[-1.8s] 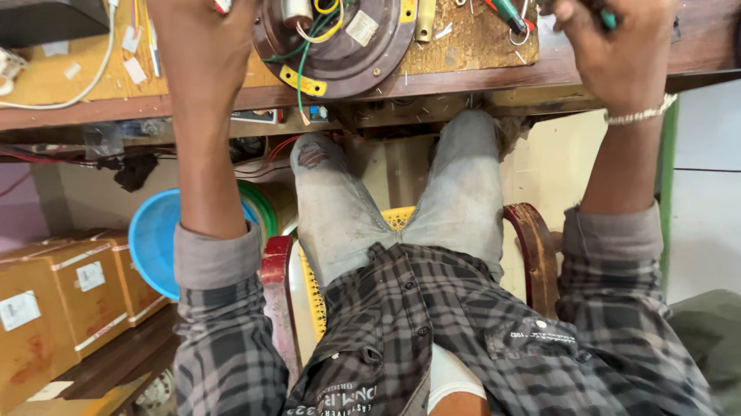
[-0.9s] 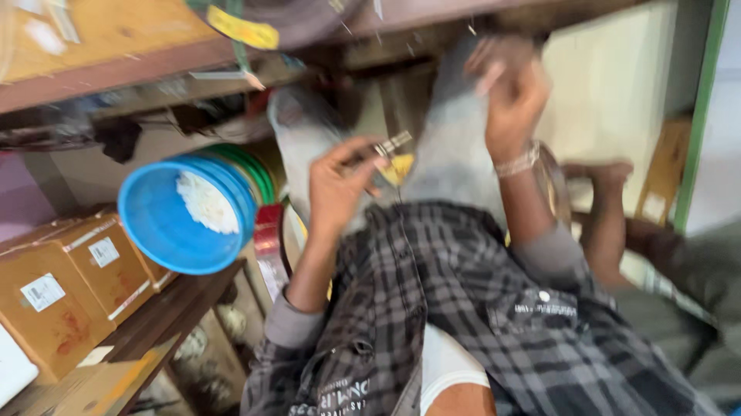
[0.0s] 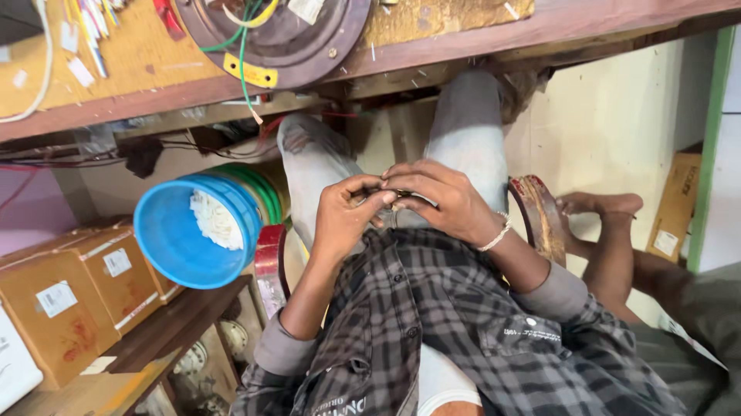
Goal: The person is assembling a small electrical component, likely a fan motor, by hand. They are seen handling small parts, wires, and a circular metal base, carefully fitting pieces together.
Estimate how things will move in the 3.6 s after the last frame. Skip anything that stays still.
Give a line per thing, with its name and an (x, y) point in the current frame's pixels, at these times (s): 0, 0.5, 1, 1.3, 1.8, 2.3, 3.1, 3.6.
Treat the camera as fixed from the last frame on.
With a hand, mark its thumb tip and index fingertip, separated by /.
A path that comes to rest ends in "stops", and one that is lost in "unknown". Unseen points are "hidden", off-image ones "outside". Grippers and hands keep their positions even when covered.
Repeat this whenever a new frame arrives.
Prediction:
metal shackle plate with bolt: (391, 191) (416, 160) (414, 156) (446, 141) (403, 163) (388, 185) (291, 149) hidden
flat metal shackle plate: hidden hidden hidden (378, 118) (381, 158) (375, 177) (276, 148) hidden
left hand: (391, 192)/(391, 184) outside unknown
right hand: (398, 201)/(390, 180) (410, 173)/(407, 151) (408, 166)/(408, 145) (444, 147)/(461, 123) (400, 165)/(412, 157) (394, 189)/(393, 166) (365, 170)/(368, 148) outside

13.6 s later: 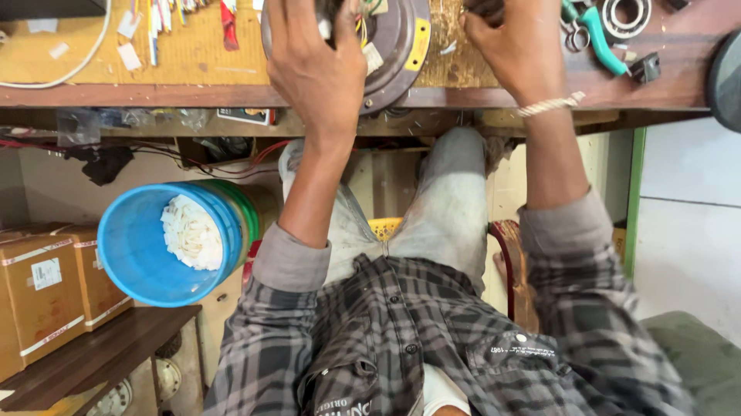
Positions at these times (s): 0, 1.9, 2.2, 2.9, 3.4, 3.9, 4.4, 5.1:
round brown fan motor: (361, 39) (333, 44) (339, 43) (334, 45) (324, 37) (329, 33) (335, 33) (328, 41)
flat metal shackle plate: hidden hidden hidden hidden hidden outside outside (348, 2)
left hand: (348, 6)/outside outside outside (333, 0)/outside outside outside outside (331, 1)/outside
right hand: (468, 16)/(473, 5) outside outside (411, 0)/outside outside outside outside (403, 6)/outside

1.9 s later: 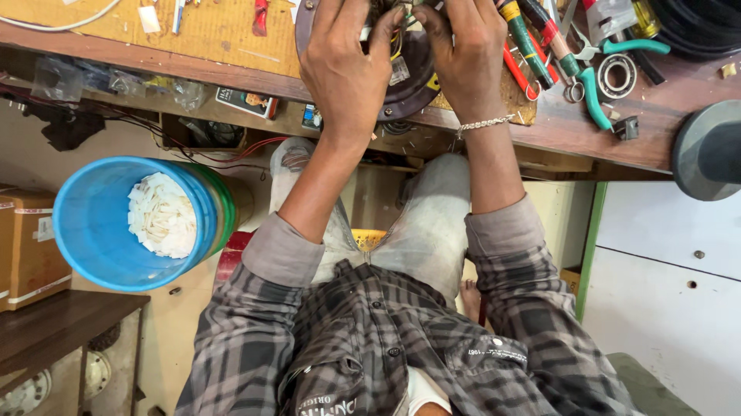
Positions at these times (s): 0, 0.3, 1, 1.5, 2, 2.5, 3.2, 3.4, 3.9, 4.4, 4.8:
metal shackle plate with bolt: hidden hidden (378, 2) outside outside outside outside stops
flat metal shackle plate: hidden hidden hidden hidden outside (419, 12) (414, 17) (415, 24) (414, 18) (416, 14) (413, 9)
right hand: (426, 11)/(437, 3) outside/(434, 5) (460, 28)/outside (451, 18)/outside (447, 12)/outside outside (460, 31)/outside (456, 21)/outside outside (425, 17)/outside (412, 40)/outside

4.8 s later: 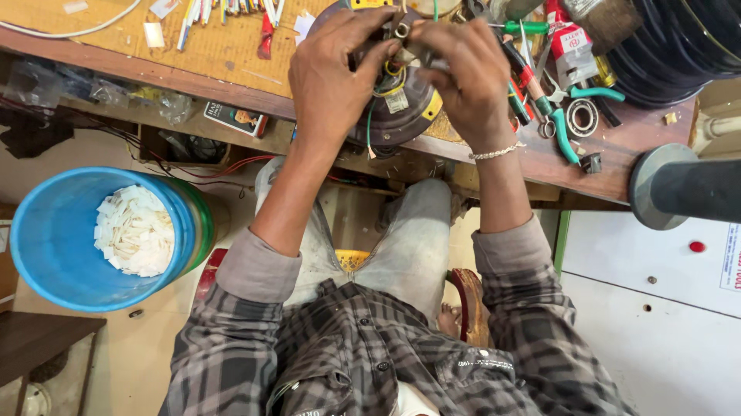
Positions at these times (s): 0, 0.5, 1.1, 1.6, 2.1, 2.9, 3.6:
metal shackle plate with bolt: (390, 28) (391, 33) (388, 31) (378, 31) (375, 32) (378, 28) (383, 29)
left hand: (396, 40)/(387, 5) (396, 52)/(397, 5) (399, 53)/(391, 9) (398, 52)/(380, 27) (393, 51)/(374, 27) (398, 49)/(383, 19) (404, 53)/(394, 8)
right hand: (408, 67)/(419, 31) (418, 14)/(431, 17) outside/(425, 13) (416, 45)/(426, 26) (407, 41)/(414, 28) (408, 52)/(415, 22) (410, 50)/(418, 24)

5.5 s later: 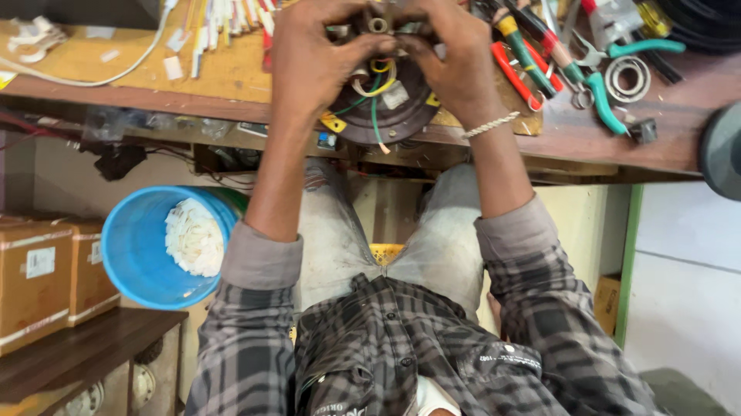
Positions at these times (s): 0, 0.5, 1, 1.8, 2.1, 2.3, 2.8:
metal shackle plate with bolt: (365, 23) (330, 38) (337, 51) hidden hidden hidden hidden
flat metal shackle plate: (393, 21) (347, 28) (355, 43) hidden hidden hidden hidden
black rubber bushing: (643, 131) hidden hidden (421, 232) (406, 216) (405, 209) (431, 209)
left hand: (384, 44)/(369, 14) (345, 69)/(325, 46) (340, 66)/(315, 51) (423, 247)/(428, 218) (414, 226)/(417, 203) (414, 218)/(415, 196) (439, 226)/(437, 182)

